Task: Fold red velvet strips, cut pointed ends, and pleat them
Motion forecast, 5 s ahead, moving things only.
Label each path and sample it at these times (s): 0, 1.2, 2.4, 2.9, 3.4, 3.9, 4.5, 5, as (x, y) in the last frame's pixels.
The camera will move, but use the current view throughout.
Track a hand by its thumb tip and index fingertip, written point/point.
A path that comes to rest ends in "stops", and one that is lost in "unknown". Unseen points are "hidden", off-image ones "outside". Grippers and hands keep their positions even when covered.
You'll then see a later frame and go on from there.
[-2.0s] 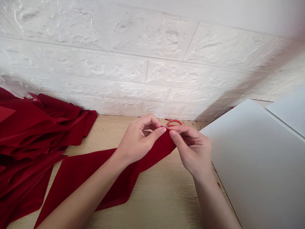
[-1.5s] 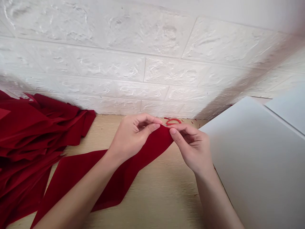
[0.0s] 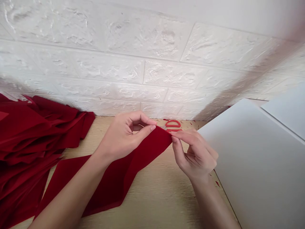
red velvet strip: (119, 175) (123, 177) (117, 180) (115, 177) (117, 179) (117, 181) (115, 187) (103, 155)
left hand: (156, 127)/(156, 129) (155, 130)/(159, 135) (151, 126)/(155, 124) (137, 120)/(151, 118) (154, 132)/(158, 137) (155, 133)/(156, 138) (161, 155)/(162, 152) (93, 149)/(93, 139)
right hand: (174, 138)/(169, 135) (170, 135)/(167, 133) (163, 134)/(159, 135) (162, 132)/(160, 135) (162, 135)/(158, 136) (159, 136)/(155, 131) (172, 122)/(162, 127) (167, 131)/(164, 138)

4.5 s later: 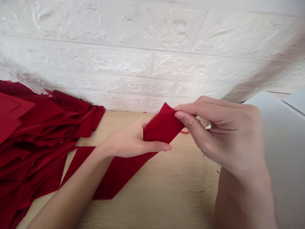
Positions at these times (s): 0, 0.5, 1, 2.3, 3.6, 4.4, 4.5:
red velvet strip: (125, 168) (113, 141) (108, 141) (95, 149) (105, 143) (108, 142) (108, 142)
left hand: (169, 144)/(169, 142) (106, 133)/(105, 127) unknown
right hand: (180, 110)/(170, 116) (174, 123)/(171, 132) (172, 134)/(168, 138) (169, 141)/(164, 145) (174, 142)/(168, 138) (169, 142)/(163, 140) (169, 142)/(163, 140)

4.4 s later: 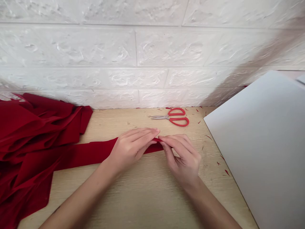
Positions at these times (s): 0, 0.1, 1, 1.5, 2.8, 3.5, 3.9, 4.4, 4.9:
red velvet strip: (90, 153) (89, 153) (84, 153) (84, 155) (87, 156) (89, 156) (87, 157) (88, 157) (90, 158)
left hand: (153, 141)/(161, 135) (153, 143)/(160, 137) (148, 144)/(153, 141) (147, 142)/(153, 142) (148, 139)/(151, 140) (150, 139)/(153, 139) (149, 139)/(152, 139) (150, 139)/(152, 140) (151, 140)/(154, 140)
right hand: (164, 142)/(157, 140) (164, 142)/(156, 141) (160, 144)/(154, 141) (159, 143)/(151, 140) (158, 145)/(156, 147) (157, 142)/(152, 141) (157, 143)/(151, 143) (157, 141)/(153, 141) (158, 140)/(154, 139)

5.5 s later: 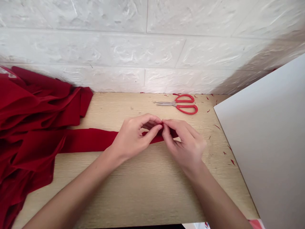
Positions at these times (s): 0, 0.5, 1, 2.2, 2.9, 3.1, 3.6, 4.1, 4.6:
red velvet strip: (91, 140) (91, 141) (90, 141) (90, 141) (91, 140) (88, 140) (56, 144) (46, 146) (70, 146)
left hand: (161, 127)/(163, 126) (159, 126)/(163, 126) (158, 125)/(162, 124) (157, 125)/(161, 121) (156, 126)/(161, 119) (152, 122)/(160, 118) (156, 105)/(165, 109) (161, 107)/(170, 107) (171, 110)/(174, 114)
right hand: (167, 126)/(161, 125) (165, 126)/(159, 123) (164, 126)/(160, 125) (162, 127)/(159, 128) (162, 125)/(163, 124) (164, 125)/(164, 121) (165, 115)/(165, 112) (168, 114)/(164, 119) (167, 117)/(162, 120)

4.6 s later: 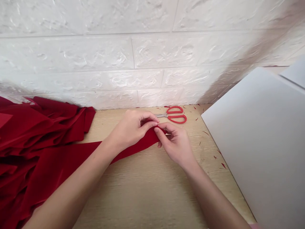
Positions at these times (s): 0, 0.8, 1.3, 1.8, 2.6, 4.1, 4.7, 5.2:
red velvet strip: (79, 156) (80, 151) (82, 152) (85, 152) stops
left hand: (157, 122)/(160, 125) (147, 119)/(150, 122) (153, 125)/(153, 120) (154, 124)/(149, 124) (153, 122)/(155, 124) (152, 121)/(154, 124) (154, 124)/(156, 127) (152, 122)/(153, 126)
right hand: (154, 128)/(151, 130) (155, 125)/(153, 121) (158, 125)/(155, 129) (160, 125)/(156, 126) (160, 126)/(156, 126) (158, 127)/(158, 128) (156, 129)/(156, 126) (157, 127)/(157, 132)

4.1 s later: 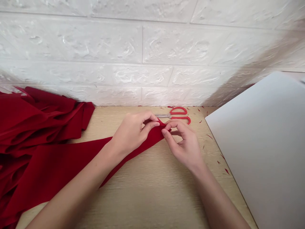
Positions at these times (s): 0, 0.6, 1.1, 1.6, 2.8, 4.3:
red velvet strip: (86, 155) (87, 155) (86, 154) (88, 153) (105, 165) (89, 151)
left hand: (158, 122)/(160, 126) (161, 126)/(162, 129) (158, 123)/(159, 127) (158, 123)/(160, 127) (145, 132)/(156, 129) (160, 120)/(160, 120)
right hand: (164, 129)/(164, 130) (162, 131)/(163, 128) (163, 129)/(162, 134) (160, 130)/(161, 135) (168, 133)/(165, 133) (169, 128)/(168, 125)

